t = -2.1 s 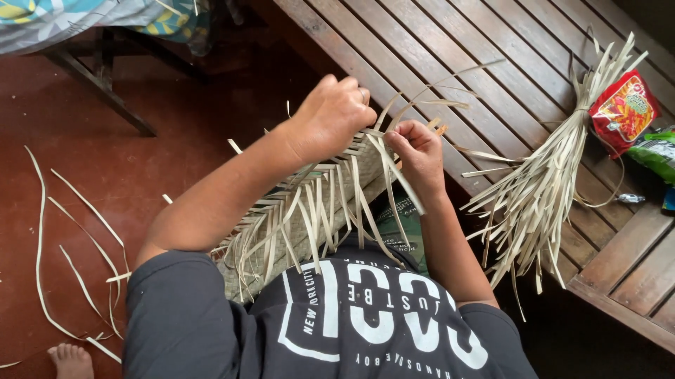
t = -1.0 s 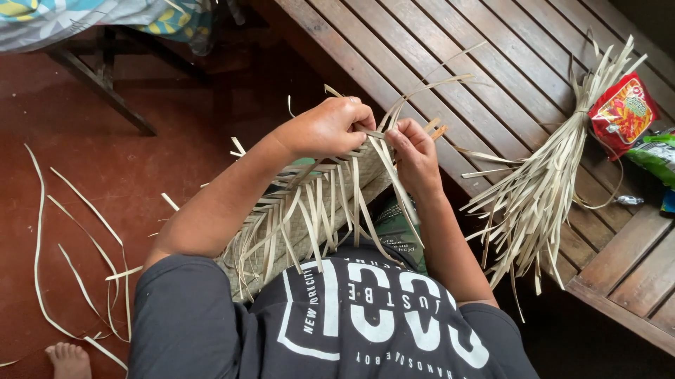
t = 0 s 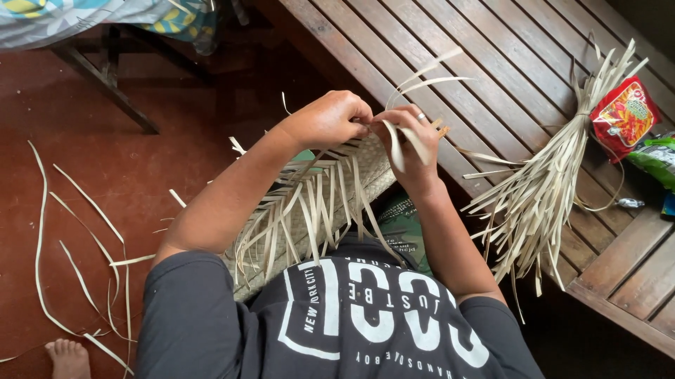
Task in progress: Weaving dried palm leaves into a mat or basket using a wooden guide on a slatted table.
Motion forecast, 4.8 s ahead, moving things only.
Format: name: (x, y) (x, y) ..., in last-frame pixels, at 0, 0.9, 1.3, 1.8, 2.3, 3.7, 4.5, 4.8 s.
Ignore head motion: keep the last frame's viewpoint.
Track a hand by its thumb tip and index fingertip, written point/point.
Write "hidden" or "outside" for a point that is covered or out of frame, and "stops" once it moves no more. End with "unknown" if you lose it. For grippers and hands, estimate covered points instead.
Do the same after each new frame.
left hand: (365, 133)/(366, 140) (366, 131)/(367, 140) (364, 131)/(369, 140) (368, 127)/(368, 138) (377, 131)/(374, 141) (377, 128)/(374, 132) (378, 130)/(375, 128) (359, 126)/(360, 123)
right hand: (372, 122)/(375, 119) (381, 126)/(376, 120) (382, 120)/(379, 116) (377, 133)/(381, 124) (378, 142)/(374, 141) (382, 142)/(383, 143) (382, 128)/(386, 122) (387, 127)/(387, 121)

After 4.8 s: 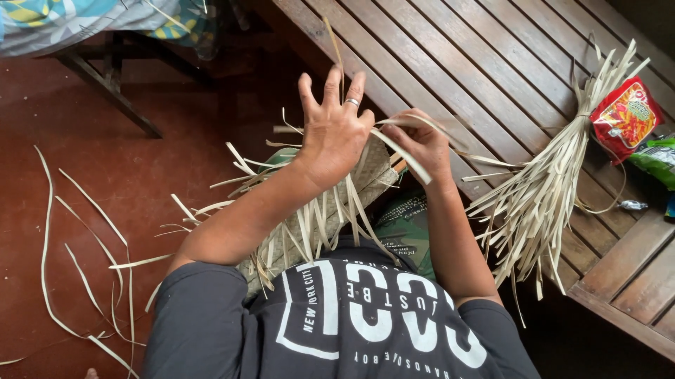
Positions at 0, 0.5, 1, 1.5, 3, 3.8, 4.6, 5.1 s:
left hand: (356, 129)/(358, 126) (384, 137)/(380, 139) (381, 118)/(374, 119) (414, 76)/(404, 68) (434, 114)/(425, 123) (372, 119)/(373, 120) (374, 112)/(364, 125) (381, 132)/(372, 131)
right hand: (384, 130)/(384, 124) (380, 112)/(385, 113) (387, 117)/(379, 130) (372, 134)/(373, 135) (375, 135)/(382, 146) (382, 136)/(382, 138) (387, 134)/(389, 146) (380, 131)/(384, 128)

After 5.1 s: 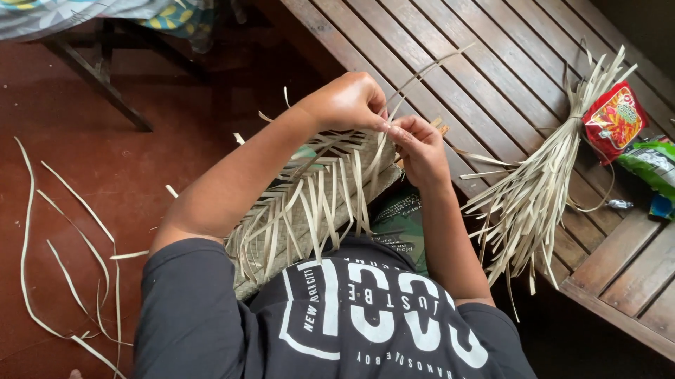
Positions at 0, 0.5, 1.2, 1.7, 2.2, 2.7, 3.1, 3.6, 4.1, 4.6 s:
left hand: (387, 129)/(378, 128) (383, 122)/(373, 128) (383, 122)/(376, 129) (380, 118)/(371, 123) (369, 117)/(367, 122) (369, 117)/(371, 126) (368, 120)/(373, 126) (365, 116)/(368, 124) (371, 123)/(373, 129) (369, 121)/(372, 127)
right hand: (386, 128)/(389, 126) (383, 129)/(383, 125) (390, 121)/(392, 118) (389, 93)/(390, 95) (389, 112)/(392, 114) (382, 114)/(387, 110) (378, 106)/(381, 106) (380, 113)/(375, 110) (383, 111)/(379, 107) (383, 102)/(382, 101)

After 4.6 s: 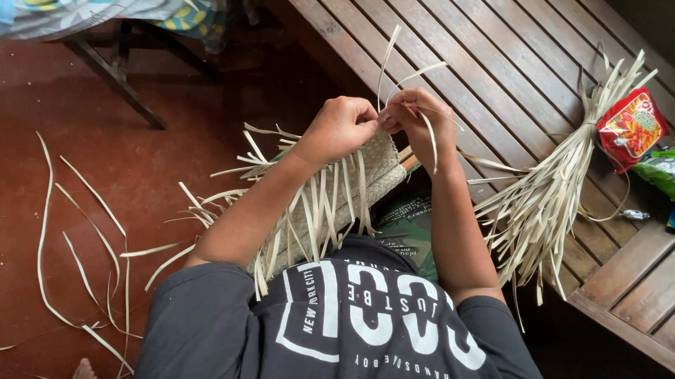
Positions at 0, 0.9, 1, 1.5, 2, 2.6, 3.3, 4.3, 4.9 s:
left hand: (375, 124)/(378, 129) (380, 124)/(387, 122) (381, 124)/(385, 120) (387, 131)/(393, 128) (389, 125)/(390, 129) (387, 121)/(384, 123) (402, 118)/(385, 111) (412, 113)/(402, 99) (428, 104)/(419, 104)
right hand: (390, 104)/(389, 103) (399, 113)/(406, 97) (393, 116)/(403, 99) (396, 108)/(403, 101) (386, 150)/(387, 140) (407, 91)/(407, 99) (378, 127)/(381, 125) (393, 127)/(391, 137) (388, 131)/(382, 131)

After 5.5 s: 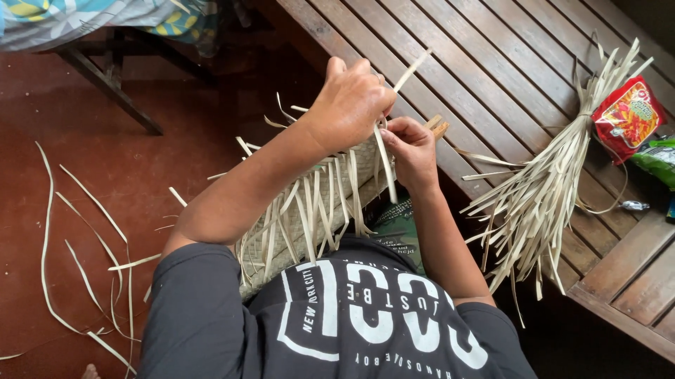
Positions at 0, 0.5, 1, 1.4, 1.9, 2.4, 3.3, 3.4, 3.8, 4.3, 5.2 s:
woven palm leaf mat on wooden guide: (312, 203) (309, 202) (313, 201) (312, 201) (314, 201) (317, 205) (309, 214) (310, 217) (309, 212) stops
left hand: (375, 112)/(378, 122) (387, 117)/(382, 124) (381, 77)/(375, 91) (381, 122)/(371, 128) (378, 127)/(383, 129) (381, 133)/(387, 137) (386, 145)/(383, 148) (390, 148)/(389, 150) (375, 138)/(373, 144) (371, 137)/(379, 145) (377, 136)/(369, 144)
right hand: (382, 133)/(383, 131) (388, 129)/(387, 133) (388, 126)/(387, 133) (376, 120)/(379, 121) (415, 132)/(417, 121) (406, 144)/(412, 146) (393, 152)/(389, 148) (399, 132)/(398, 130) (389, 130)/(397, 130) (376, 141)/(379, 137) (377, 142)/(380, 141)

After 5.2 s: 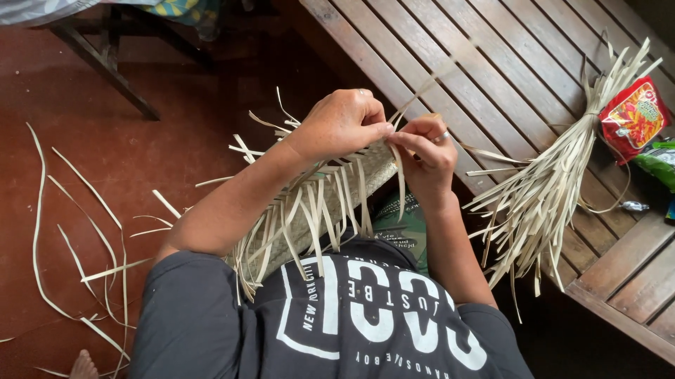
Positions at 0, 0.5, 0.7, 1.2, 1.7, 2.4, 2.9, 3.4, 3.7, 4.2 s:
left hand: (386, 130)/(377, 138) (387, 124)/(376, 130) (378, 115)/(365, 120) (373, 113)/(367, 120) (371, 126)/(373, 109) (363, 137)/(355, 136) (358, 135)/(351, 134) (364, 139)/(361, 138) (368, 138)/(357, 137) (370, 124)/(368, 116)
right hand: (386, 136)/(389, 135) (418, 122)/(420, 120) (427, 130)/(429, 126) (404, 155)/(402, 144) (377, 124)/(380, 130) (372, 128)/(378, 131) (373, 131)/(378, 131) (375, 135)/(380, 137) (380, 132)/(381, 136) (381, 136)/(381, 133)

